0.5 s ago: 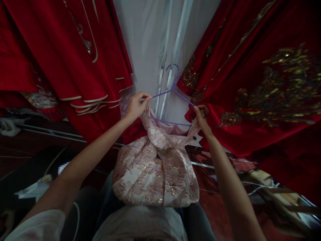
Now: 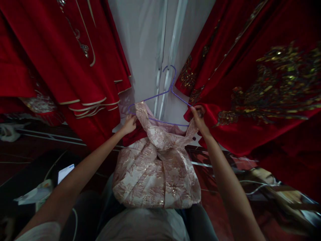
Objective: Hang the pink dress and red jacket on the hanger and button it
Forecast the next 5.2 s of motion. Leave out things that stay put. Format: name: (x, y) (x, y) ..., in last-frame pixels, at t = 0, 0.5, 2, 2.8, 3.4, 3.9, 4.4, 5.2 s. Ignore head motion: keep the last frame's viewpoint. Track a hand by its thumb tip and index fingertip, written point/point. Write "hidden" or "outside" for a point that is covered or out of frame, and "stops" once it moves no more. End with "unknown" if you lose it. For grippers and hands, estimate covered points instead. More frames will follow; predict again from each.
pink brocade dress: (158, 165) (157, 164) (159, 167) (150, 168) stops
red jacket with flower clasps: (134, 135) hidden (139, 129) (134, 129) (140, 122) (154, 115) (156, 116) (158, 118)
right hand: (194, 106)/(194, 111) (193, 106)/(195, 112) (193, 102)/(197, 94) (161, 116)/(161, 122) (176, 101)/(176, 96) (217, 111)/(211, 107) (230, 129)/(223, 123) (168, 135)/(166, 133)

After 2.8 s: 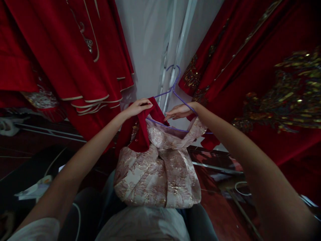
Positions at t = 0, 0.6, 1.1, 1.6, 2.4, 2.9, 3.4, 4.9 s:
red jacket with flower clasps: (139, 129) (145, 121) (159, 115) (161, 116) (164, 118) (165, 115) (163, 116) (169, 125)
left hand: (152, 106)/(152, 108) (152, 108)/(150, 108) (152, 109)/(151, 110) (152, 111)/(151, 111) (153, 112)/(151, 112) (153, 110)/(151, 111) (146, 118)/(141, 111) (165, 122)/(163, 116)
right hand: (165, 116)/(165, 122) (180, 102)/(180, 96) (221, 113)/(216, 109) (234, 131)/(227, 125) (172, 136)/(169, 134) (177, 132)/(179, 130) (170, 119)/(177, 113) (170, 125)/(169, 122)

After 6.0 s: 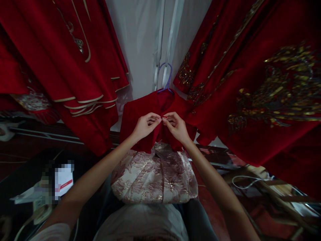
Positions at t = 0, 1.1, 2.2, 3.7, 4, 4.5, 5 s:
left hand: (161, 121)/(161, 118) (160, 124)/(162, 122) (160, 129)/(160, 125) (154, 126)/(162, 130) (152, 128)/(155, 125) (150, 123)/(151, 119) (144, 114)/(138, 103)
right hand: (164, 120)/(165, 117) (162, 123)/(165, 119) (165, 127)/(166, 122) (153, 139)/(154, 134) (151, 138)/(152, 130) (151, 138)/(153, 136) (153, 139)/(157, 137)

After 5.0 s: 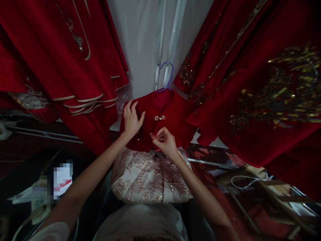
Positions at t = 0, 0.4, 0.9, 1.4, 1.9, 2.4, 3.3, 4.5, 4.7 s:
left hand: (145, 113)/(138, 103) (143, 108)/(139, 96) (156, 130)/(154, 111) (143, 124)/(144, 120) (140, 127)/(138, 127) (139, 126)/(136, 123) (140, 127)/(139, 124) (141, 131)/(140, 128) (141, 131)/(140, 128)
right hand: (154, 138)/(158, 137) (153, 140)/(157, 138) (151, 139)/(155, 138) (153, 139)/(158, 137) (148, 135)/(152, 133) (144, 131)/(147, 129) (142, 127)/(145, 125) stops

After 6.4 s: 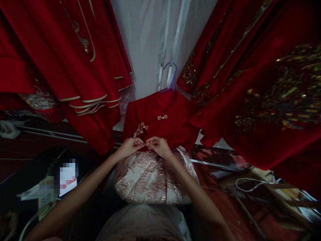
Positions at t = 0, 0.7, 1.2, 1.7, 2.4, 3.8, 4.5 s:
left hand: (145, 145)/(145, 146) (144, 143)/(144, 142) (144, 142)/(144, 141) (144, 143)/(144, 141) (144, 145)/(144, 142) (145, 144)/(145, 143) (148, 128)/(149, 127)
right hand: (147, 144)/(146, 142) (145, 141)/(143, 140) (146, 142)/(144, 141) (146, 142)/(144, 141) (146, 141)/(144, 139) (146, 144)/(149, 143) (163, 151)/(163, 149)

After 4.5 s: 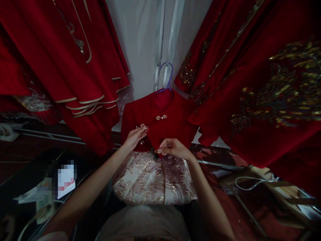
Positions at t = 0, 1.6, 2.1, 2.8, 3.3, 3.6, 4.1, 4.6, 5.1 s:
pink brocade dress: (154, 176) (154, 176) (154, 176) (157, 162) stops
red jacket with flower clasps: (160, 123) (159, 124) (162, 109) (133, 133) stops
left hand: (145, 128)/(147, 128) (148, 119)/(147, 121) (137, 108)/(133, 108) (135, 105)/(136, 101) (128, 107)/(127, 109) (134, 122)/(134, 124) (159, 130)/(158, 131) (154, 131)/(154, 132) (156, 132)/(156, 133)
right hand: (160, 151)/(161, 149) (154, 114)/(162, 109) (185, 106)/(192, 106) (196, 111)/(195, 115) (209, 111)/(208, 111) (195, 128)/(194, 129) (196, 113)/(194, 113) (215, 115)/(214, 116) (200, 110)/(199, 110)

